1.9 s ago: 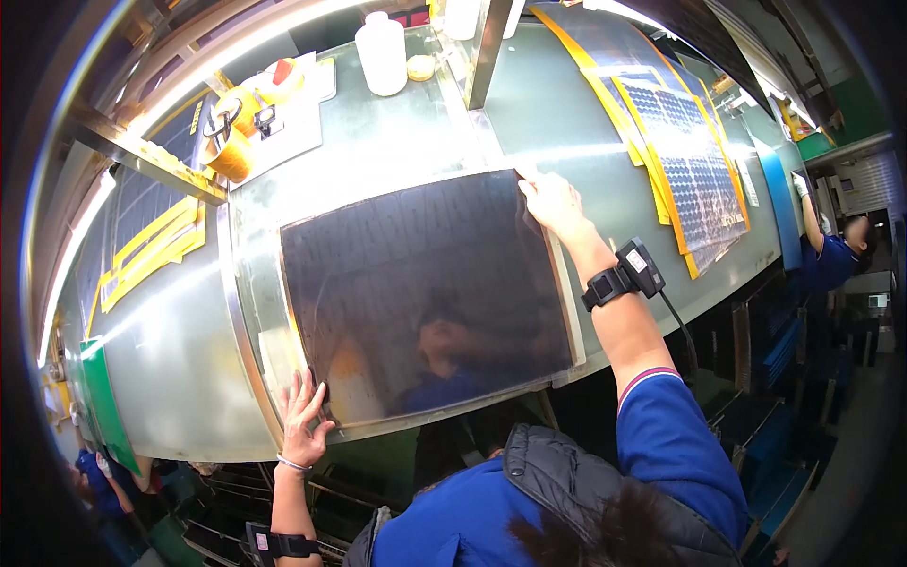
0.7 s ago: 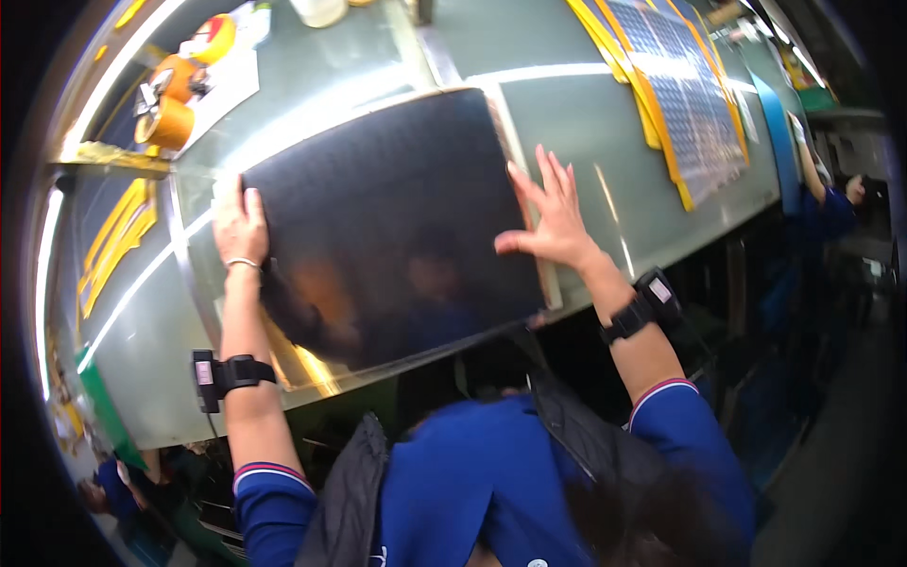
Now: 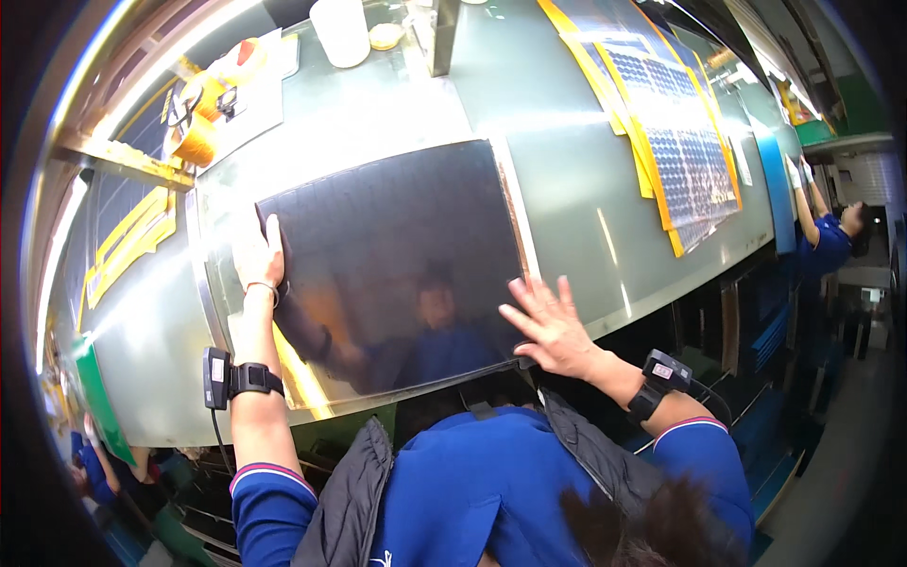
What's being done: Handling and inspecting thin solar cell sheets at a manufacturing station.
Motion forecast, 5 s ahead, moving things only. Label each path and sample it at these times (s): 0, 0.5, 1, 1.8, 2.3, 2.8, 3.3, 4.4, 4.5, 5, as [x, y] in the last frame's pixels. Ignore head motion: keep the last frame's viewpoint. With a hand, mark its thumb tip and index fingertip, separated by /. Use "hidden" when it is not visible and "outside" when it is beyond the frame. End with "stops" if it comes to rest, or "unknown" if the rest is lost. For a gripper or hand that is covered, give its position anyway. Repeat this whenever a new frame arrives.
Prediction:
dark glossy panel with clear film: [394, 266] [385, 282] [372, 309] outside hidden hidden hidden hidden hidden hidden
large blue panel with grid pattern: hidden hidden hidden outside outside outside outside [616, 79] [615, 136] [610, 311]
plain blue panel: hidden hidden hidden hidden hidden hidden hidden [665, 101] [654, 173] [606, 410]
clear film with black grid pattern: hidden hidden hidden hidden hidden hidden hidden [665, 101] [654, 173] [606, 410]
left hand: [271, 219]/[247, 201] [252, 224]/[230, 209] [331, 407]/[281, 380] [199, 538]/[198, 536] outside [240, 494]/[231, 486] [310, 375]/[300, 357] [371, 390]/[365, 370] [411, 386]/[403, 346] [531, 482]/[531, 442]
right hand: [521, 350]/[506, 306] [499, 175]/[507, 139] [535, 374]/[538, 314] [454, 323]/[432, 305] unknown

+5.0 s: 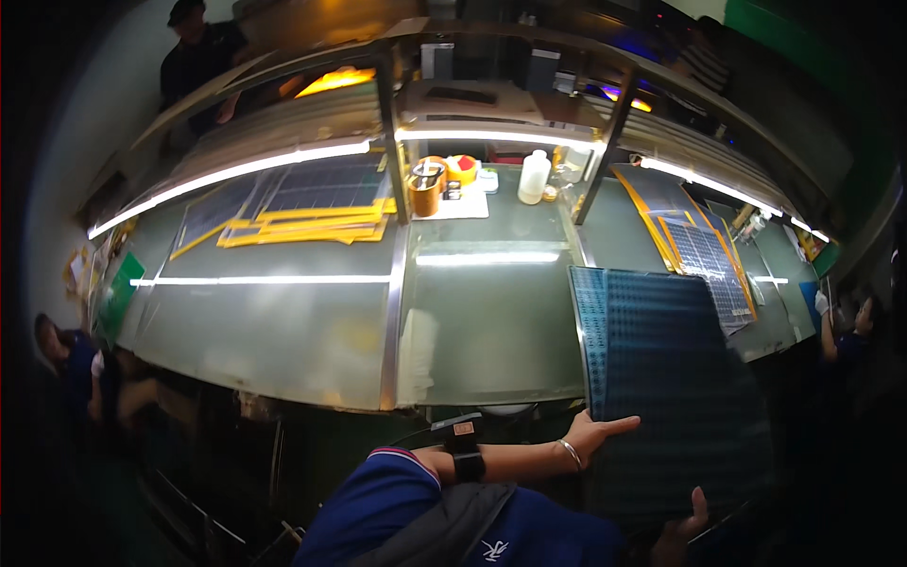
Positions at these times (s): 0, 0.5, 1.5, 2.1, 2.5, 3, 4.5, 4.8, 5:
large blue panel with grid pattern: [666, 386] [519, 342] [317, 329] [316, 317] [315, 308] hidden [303, 317] stops
plain blue panel: [673, 397] [482, 396] [262, 361] [271, 334] [298, 318] hidden [302, 341] stops
clear film with black grid pattern: [673, 397] [482, 396] [262, 361] [271, 334] [298, 318] hidden [302, 341] stops
plain blue panel: hidden hidden hidden hidden hidden hidden hidden [761, 348] [622, 303]
left hand: [635, 421]/[629, 412] [519, 456]/[512, 437] [251, 422]/[241, 395] [235, 345]/[231, 336] [351, 380]/[315, 361] [378, 341]/[359, 320] [538, 456]/[536, 449] [453, 426]/[455, 416] [324, 421]/[320, 410]
right hand: [683, 502]/[699, 490] [637, 439]/[625, 410] [526, 409]/[516, 397] [548, 444]/[547, 436] [536, 477]/[540, 467] [666, 542]/[671, 537] unknown

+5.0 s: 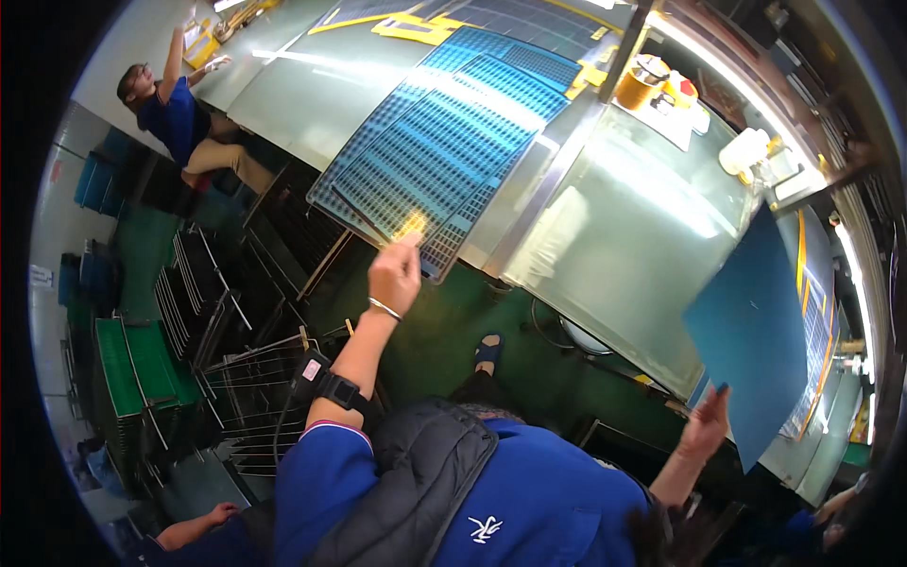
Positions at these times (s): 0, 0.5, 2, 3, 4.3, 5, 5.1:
plain blue panel: [422, 159] [449, 145] [516, 169] [471, 172] [457, 171] [457, 162] [451, 164]
clear film with black grid pattern: [422, 159] [449, 145] [516, 169] [470, 173] [394, 56] hidden hidden
plain blue panel: [751, 333] [651, 272] [699, 306] [627, 280] stops
left hand: [415, 249]/[417, 235] [472, 226]/[446, 186] [539, 254]/[539, 258] [473, 296]/[474, 279] [479, 228]/[473, 204] [474, 218]/[469, 195] [475, 214]/[468, 191]
right hand: [724, 402]/[726, 389] [632, 326]/[632, 325] [650, 321]/[637, 316] [532, 172]/[529, 154] [520, 41]/[508, 46] unknown

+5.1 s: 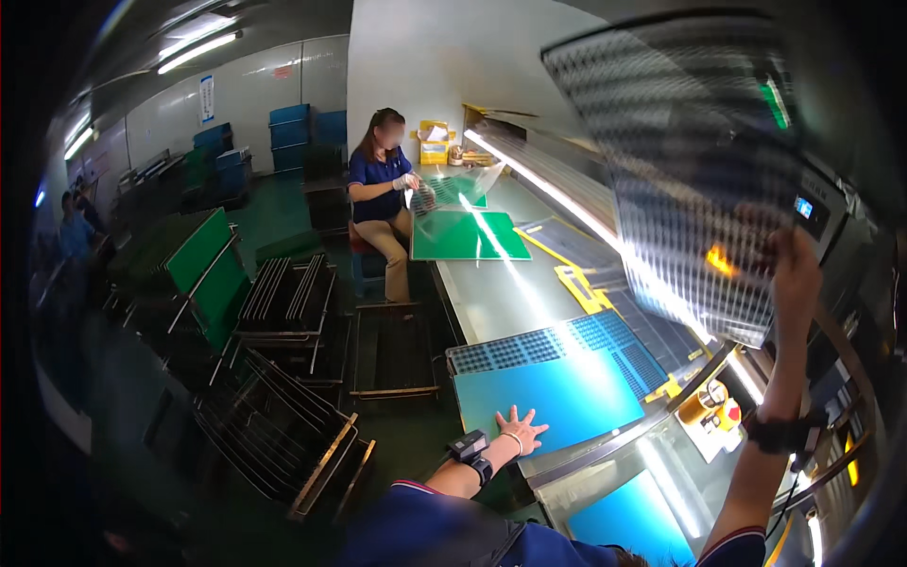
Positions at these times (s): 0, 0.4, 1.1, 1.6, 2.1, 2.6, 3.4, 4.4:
clear film with black grid pattern: [694, 170] [596, 443] [556, 481] [554, 457] [532, 445] [591, 484] [659, 552] [650, 547]
left hand: [542, 442]/[546, 425] [463, 423]/[500, 441] [483, 484]/[487, 477] [488, 478]/[495, 466] [432, 478]/[440, 464] [488, 476]/[496, 470] [595, 510]/[609, 501] [561, 516]/[594, 512]
right hand: [782, 246]/[774, 246] [581, 489]/[579, 481] [555, 528]/[561, 515] [576, 503]/[583, 484] [611, 490]/[617, 475] [702, 521]/[707, 513] outside outside

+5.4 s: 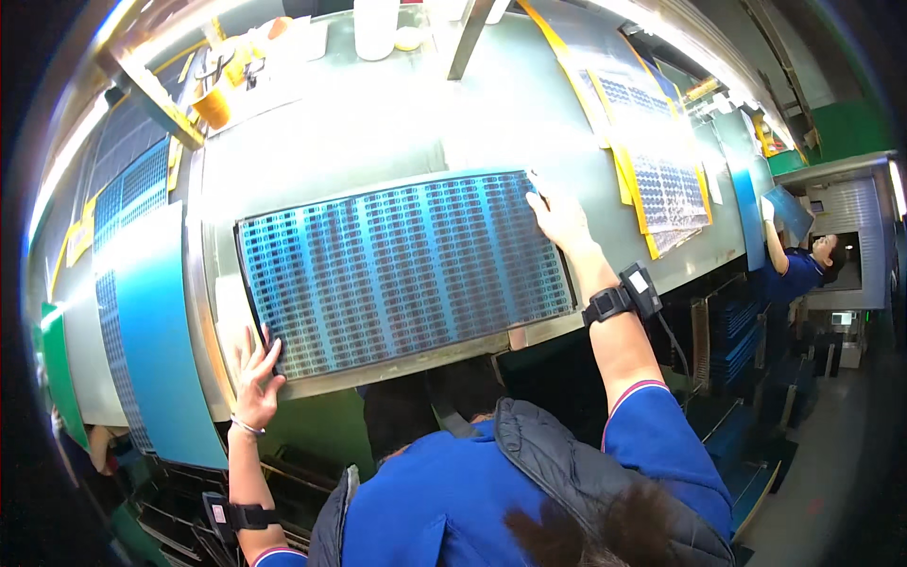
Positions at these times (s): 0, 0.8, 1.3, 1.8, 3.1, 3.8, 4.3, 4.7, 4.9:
plain blue panel: [159, 337] [159, 337] [159, 337] [159, 337] [159, 337] [169, 337] [159, 354] [244, 315] [231, 329]
plain blue panel: [404, 269] [404, 269] [404, 269] [404, 269] [414, 268] [405, 256] [441, 230] stops
clear film with black grid pattern: hidden hidden hidden hidden hidden hidden [141, 398] [234, 331] [220, 347]
left hand: [277, 383]/[279, 341] [274, 387]/[264, 343] [271, 246]/[251, 223] [272, 252]/[256, 232] [309, 402]/[315, 386] [254, 451]/[214, 429] [161, 519]/[150, 506] [267, 462]/[227, 446] [326, 471]/[315, 452]
right hand: [530, 197]/[532, 174] [515, 186]/[518, 171] [509, 181]/[521, 158] [550, 309]/[559, 251] [583, 268]/[591, 250] [383, 330]/[368, 301] [300, 368]/[293, 339] [300, 371]/[295, 367] [290, 377]/[285, 372]

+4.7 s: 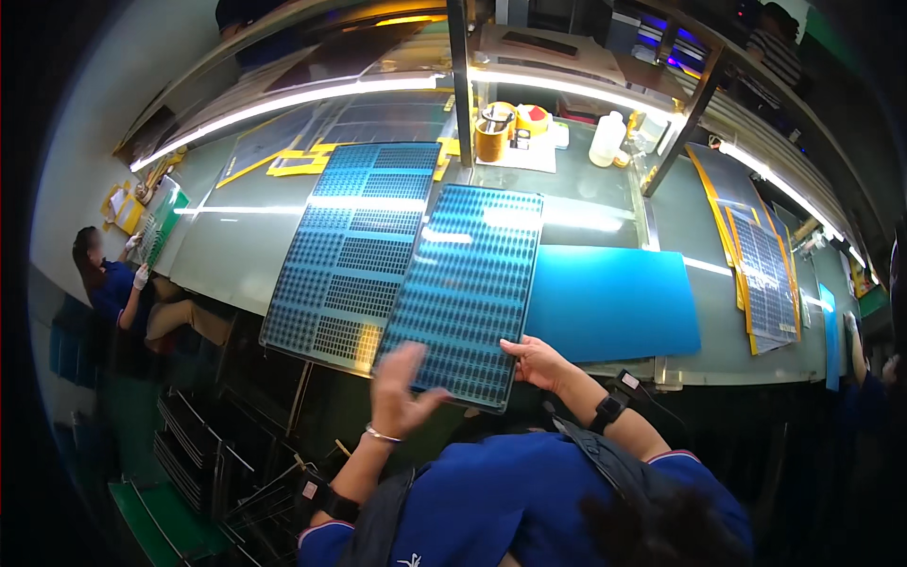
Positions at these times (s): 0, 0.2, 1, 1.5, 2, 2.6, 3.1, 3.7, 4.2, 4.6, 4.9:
plain blue panel: [465, 291] [460, 289] [479, 283] [534, 396] [763, 550] outside outside outside outside hidden hidden
clear film with black grid pattern: [465, 291] [460, 289] [464, 269] [543, 308] [604, 316] [747, 566] outside [756, 550] [675, 395] [598, 293] [587, 350]
left hand: [436, 393]/[413, 360] [488, 419]/[493, 398] [488, 337]/[486, 335] [530, 361]/[535, 356] [575, 305]/[583, 294] [788, 524]/[794, 519] unknown
right hand: [504, 341]/[496, 340] [498, 339]/[491, 337] [508, 331]/[496, 334] [574, 336]/[572, 318] outside outside outside outside outside [662, 464]/[652, 447] [694, 391]/[672, 388]

